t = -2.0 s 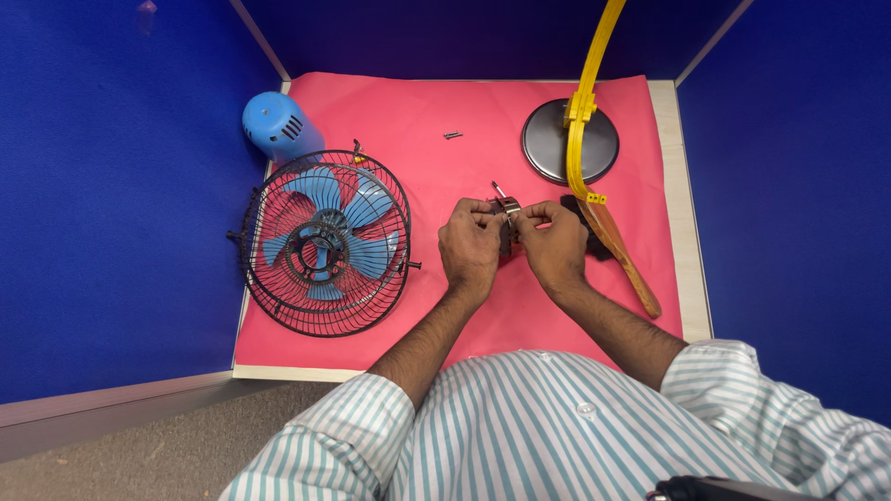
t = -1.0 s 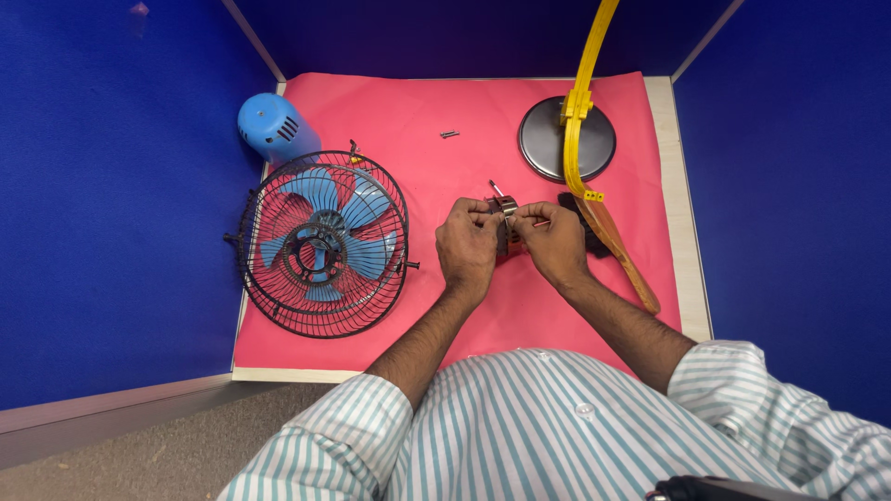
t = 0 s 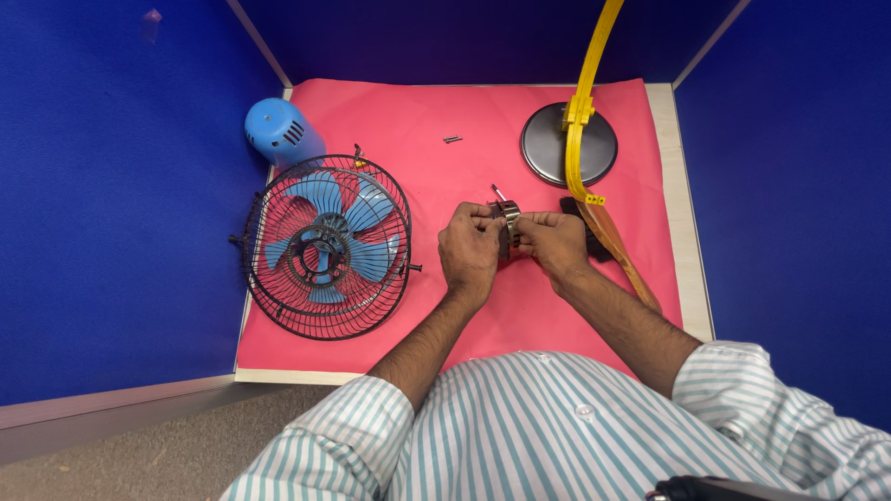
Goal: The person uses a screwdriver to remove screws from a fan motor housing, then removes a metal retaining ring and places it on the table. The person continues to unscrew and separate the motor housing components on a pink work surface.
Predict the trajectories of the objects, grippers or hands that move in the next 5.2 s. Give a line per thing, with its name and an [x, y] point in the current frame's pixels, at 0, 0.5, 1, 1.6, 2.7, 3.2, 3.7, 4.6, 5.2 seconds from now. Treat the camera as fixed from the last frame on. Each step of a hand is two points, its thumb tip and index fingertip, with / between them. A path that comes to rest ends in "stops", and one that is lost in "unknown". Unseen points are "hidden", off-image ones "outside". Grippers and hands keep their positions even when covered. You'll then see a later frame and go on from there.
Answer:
right hand: [520, 220]/[513, 224] [519, 218]/[515, 226] [518, 221]/[517, 224] [517, 228]/[521, 218] [518, 235]/[520, 218] [519, 231]/[523, 220] [522, 228]/[519, 219] [518, 236]/[522, 219] [519, 238]/[522, 222]

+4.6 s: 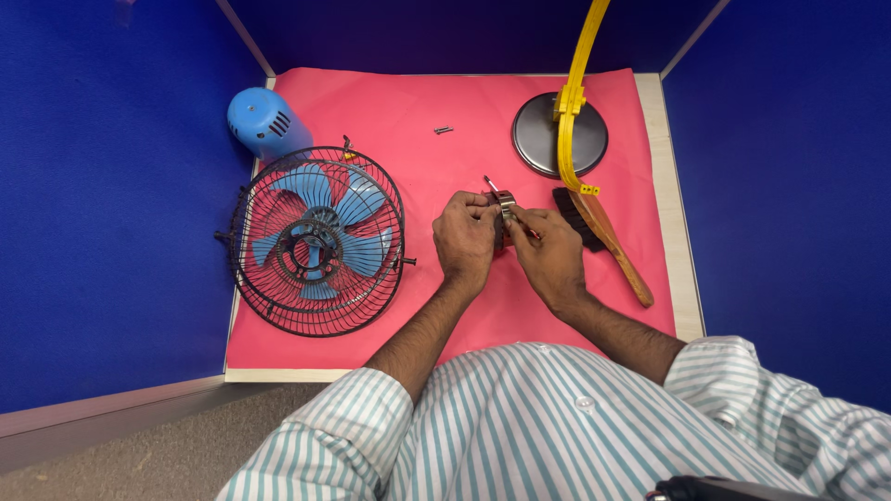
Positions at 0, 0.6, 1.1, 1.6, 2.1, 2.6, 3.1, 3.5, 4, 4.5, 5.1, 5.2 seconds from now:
metal fan motor: [504, 217] [504, 216] [506, 218] [505, 217] [503, 215] [499, 206] [501, 209] [503, 218] [504, 227] [492, 228] [483, 228] [482, 231]
left hand: [495, 208]/[484, 206] [495, 208]/[484, 207] [496, 209]/[486, 206] [496, 211]/[484, 209] [495, 210]/[482, 210] [494, 215]/[488, 211] [503, 225]/[497, 217] [488, 200]/[488, 189] [493, 200]/[488, 202] [484, 212]/[480, 196] [458, 219]/[460, 211] [456, 220]/[457, 215]
right hand: [511, 225]/[515, 207] [512, 227]/[515, 211] [517, 220]/[520, 205] [514, 215]/[515, 214] [520, 212]/[525, 203] [503, 226]/[511, 212] [511, 224]/[516, 207] [516, 214]/[509, 198] [522, 212]/[513, 203] [506, 224]/[511, 203] [493, 222]/[494, 203] [492, 223]/[492, 205]

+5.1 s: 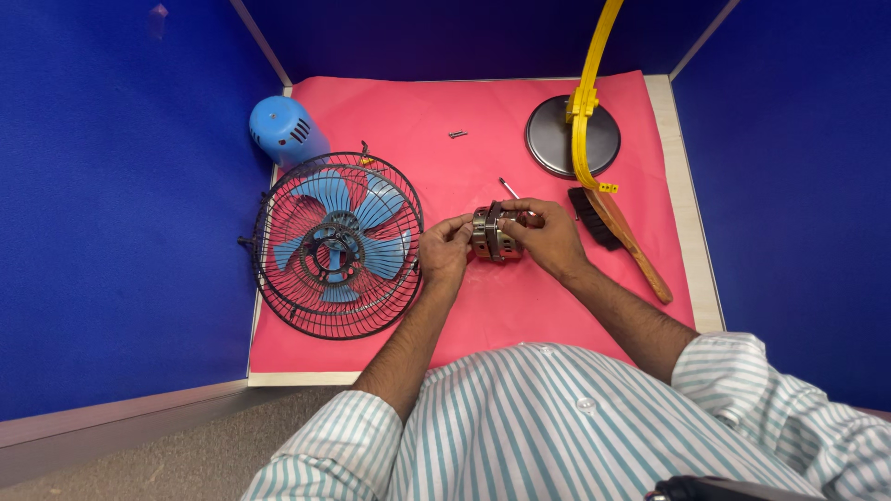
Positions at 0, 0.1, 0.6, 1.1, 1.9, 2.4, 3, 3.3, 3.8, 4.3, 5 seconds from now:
metal fan motor: [494, 232] [493, 235] [496, 236] [495, 233] [505, 237] [506, 237] [512, 234] stops
left hand: [469, 224]/[471, 216] [467, 225]/[468, 220] [477, 240]/[469, 224] [484, 245]/[480, 231] [455, 287]/[462, 248] [481, 262]/[478, 251] [481, 254]/[476, 255] [493, 241]/[490, 238] [499, 244]/[498, 238] stops
right hand: [503, 226]/[504, 208] [503, 227]/[502, 209] [506, 226]/[508, 219] [499, 244]/[503, 232] [513, 238]/[519, 229] [520, 241]/[533, 233] [526, 239]/[526, 236] [523, 239]/[522, 238] stops

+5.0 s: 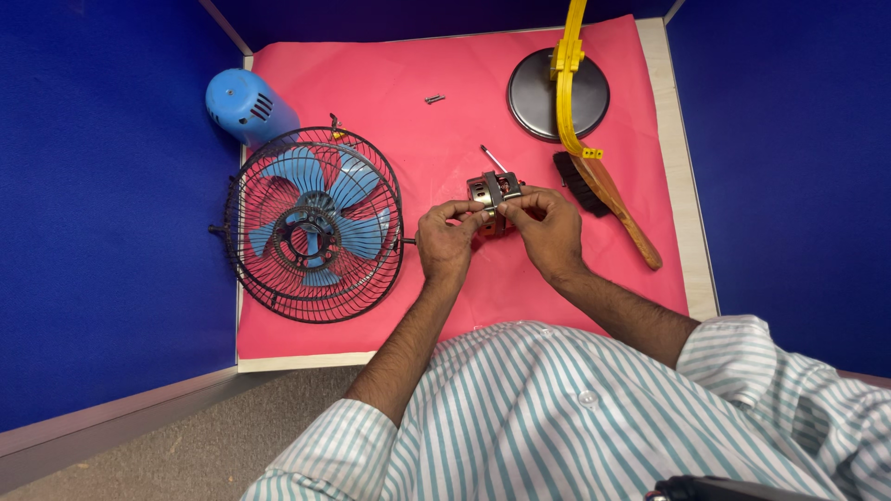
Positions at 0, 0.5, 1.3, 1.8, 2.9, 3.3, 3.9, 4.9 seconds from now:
left hand: [485, 216]/[480, 209] [486, 215]/[482, 208] [488, 215]/[483, 202] [480, 204]/[476, 192] [481, 193]/[483, 196] [481, 206]/[479, 198] [484, 215]/[479, 210] [478, 202]/[479, 209]

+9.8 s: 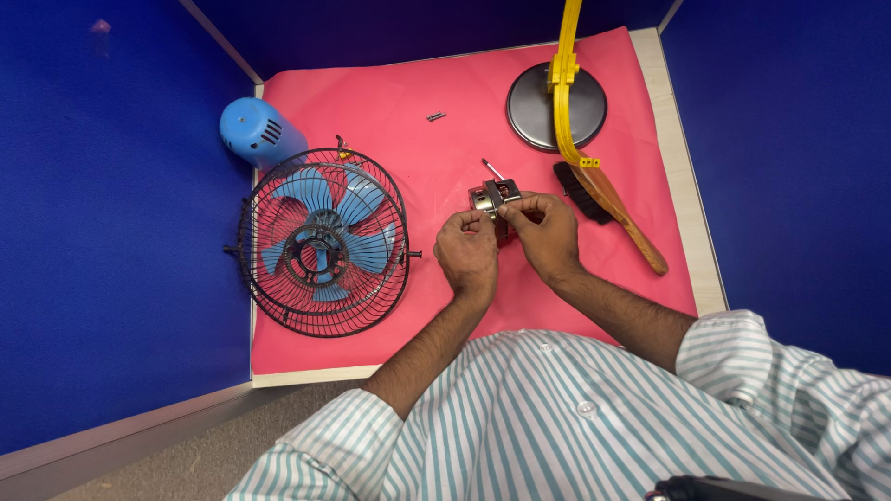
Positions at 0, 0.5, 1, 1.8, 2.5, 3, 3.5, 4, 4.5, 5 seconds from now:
red and black screwdriver: [496, 171] [496, 171] [496, 171] [496, 171] [496, 171] [496, 171] [496, 171] [527, 213] [544, 236] [587, 238]
left hand: [487, 215]/[483, 220] [485, 216]/[481, 220] [485, 216]/[481, 219] [484, 215]/[481, 209] [488, 221]/[481, 211] [494, 222]/[482, 207] [489, 222]/[479, 205] [505, 219]/[479, 203] [484, 211]/[467, 189] [476, 212]/[458, 182]
right hand: [505, 209]/[506, 214] [505, 210]/[506, 213] [505, 210]/[506, 213] [505, 209]/[508, 211] [504, 207]/[505, 212] [505, 207]/[504, 209] [537, 204]/[535, 198] [534, 241]/[544, 211] [569, 271]/[572, 253] [609, 268]/[607, 254]

